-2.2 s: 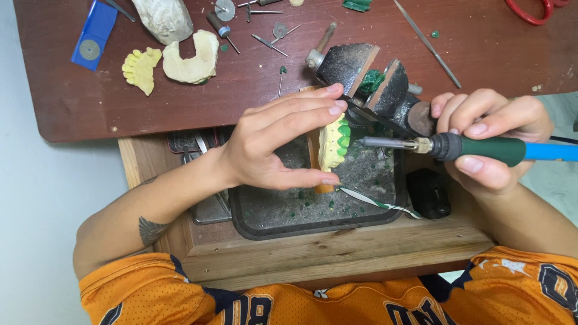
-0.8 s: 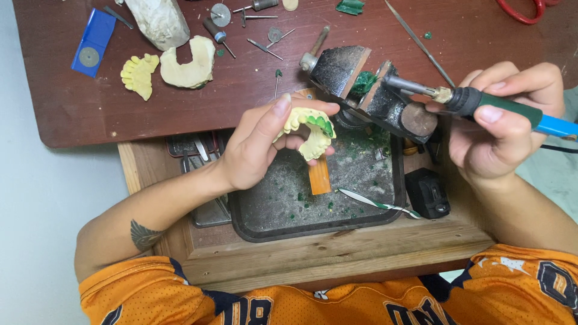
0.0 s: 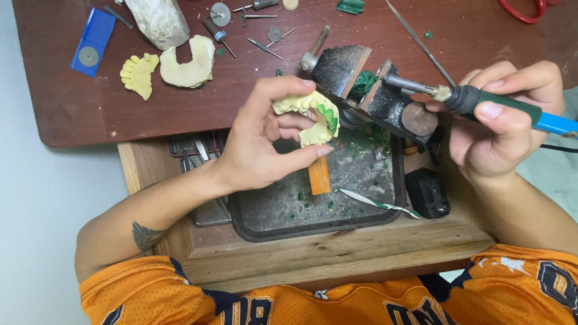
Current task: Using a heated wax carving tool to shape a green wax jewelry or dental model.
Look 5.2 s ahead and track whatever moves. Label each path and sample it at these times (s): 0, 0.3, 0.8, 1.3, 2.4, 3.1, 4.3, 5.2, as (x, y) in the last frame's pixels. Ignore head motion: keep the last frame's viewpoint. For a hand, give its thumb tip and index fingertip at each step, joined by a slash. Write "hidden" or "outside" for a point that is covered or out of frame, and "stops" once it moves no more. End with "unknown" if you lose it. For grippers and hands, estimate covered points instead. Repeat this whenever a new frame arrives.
yellow dental model with green wax teeth: (314, 116) (316, 120) (332, 130) stops
heated wax carving pen with green and blue handle: (483, 103) (482, 104) (464, 135) (461, 133) stops
left hand: (319, 154)/(306, 89) (317, 154)/(313, 93) (326, 159)/(328, 99) stops
right hand: (490, 104)/(504, 88) (489, 104)/(503, 88) (457, 146)/(478, 121) (450, 146)/(471, 120) (448, 147)/(471, 121) (449, 147)/(472, 122) (447, 144)/(470, 118) (445, 145)/(469, 119)

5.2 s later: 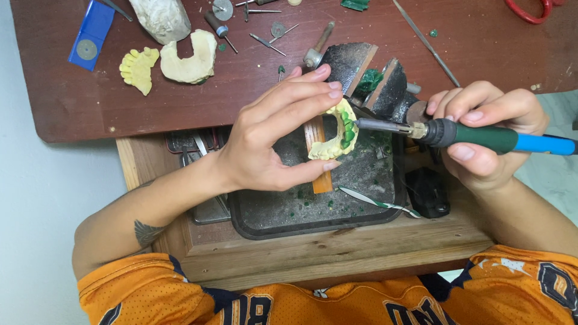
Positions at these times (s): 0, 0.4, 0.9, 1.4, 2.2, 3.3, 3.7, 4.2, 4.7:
heated wax carving pen with green and blue handle: (468, 135) (469, 136) (482, 124) (492, 112) (486, 105) (487, 104) (490, 107) (470, 145) (468, 146)
right hand: (453, 147)/(478, 122) (455, 148)/(481, 122) (482, 136)/(499, 108) (501, 117)/(519, 98) (491, 107)/(508, 91) (492, 106)/(508, 89) (497, 107)/(514, 94) (460, 155)/(480, 130) (456, 155)/(478, 133)

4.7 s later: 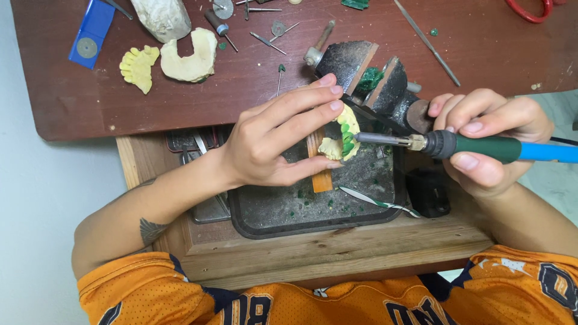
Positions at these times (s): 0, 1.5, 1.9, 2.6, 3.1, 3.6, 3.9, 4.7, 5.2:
heated wax carving pen with green and blue handle: (469, 146) (470, 145) (490, 105) (490, 102) (490, 101) (481, 133) (474, 142) stops
right hand: (457, 155)/(479, 133) (459, 153)/(482, 130) (499, 107)/(516, 91) (500, 99)/(516, 87) (498, 99)/(514, 87) (482, 141)/(503, 117) (467, 152)/(488, 127) (458, 152)/(480, 129) (459, 151)/(481, 128)

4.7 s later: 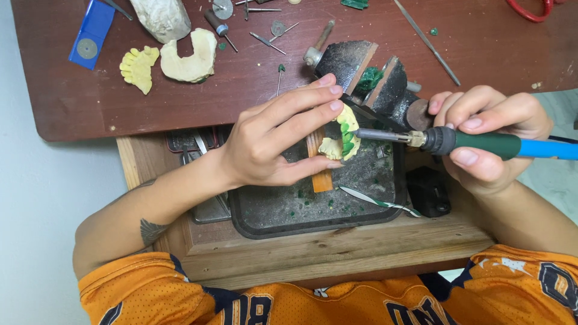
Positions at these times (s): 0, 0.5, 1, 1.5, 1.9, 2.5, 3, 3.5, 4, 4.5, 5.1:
heated wax carving pen with green and blue handle: (469, 143) (469, 142) (467, 143) (468, 142) (481, 131) (487, 106) (485, 106) (486, 119) (470, 147) stops
right hand: (457, 152)/(479, 129) (458, 151)/(480, 128) (455, 153)/(478, 130) (459, 151)/(481, 128) (478, 140)/(502, 115) (492, 109)/(510, 93) (492, 107)/(509, 93) (491, 122)/(511, 102) (458, 156)/(479, 133) stops

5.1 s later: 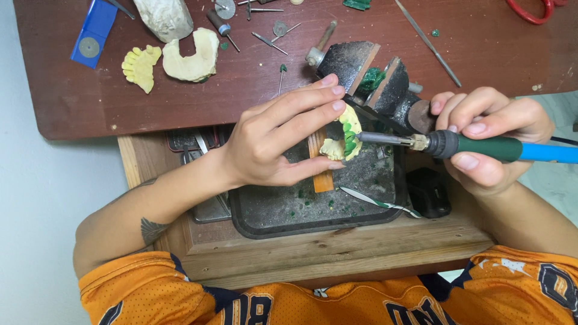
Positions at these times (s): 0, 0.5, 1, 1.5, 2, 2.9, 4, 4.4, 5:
heated wax carving pen with green and blue handle: (471, 146) (469, 147) (470, 146) (468, 145) (470, 142) (497, 111) (489, 104) stops
right hand: (457, 155)/(482, 133) (454, 157)/(480, 133) (456, 154)/(482, 133) (453, 154)/(478, 133) (455, 152)/(482, 130) (505, 122)/(519, 95) (497, 108)/(510, 94) stops

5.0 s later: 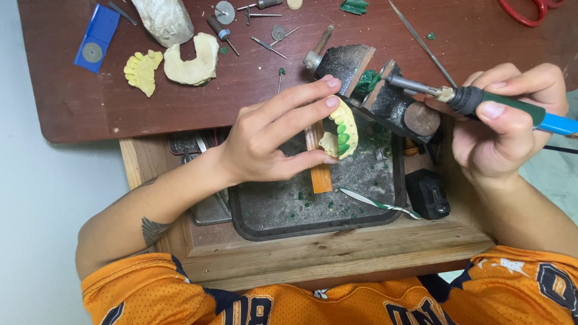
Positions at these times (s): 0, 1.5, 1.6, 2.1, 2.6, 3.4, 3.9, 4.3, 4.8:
heated wax carving pen with green and blue handle: (486, 103) (471, 141) (470, 142) (468, 142) (468, 141) (468, 141) (468, 141) (470, 142) (487, 108)
right hand: (491, 106)/(508, 92) (463, 155)/(482, 128) (460, 154)/(481, 128) (454, 154)/(476, 129) (456, 154)/(477, 130) (457, 154)/(480, 129) (455, 153)/(480, 130) (459, 154)/(481, 130) (494, 112)/(508, 95)

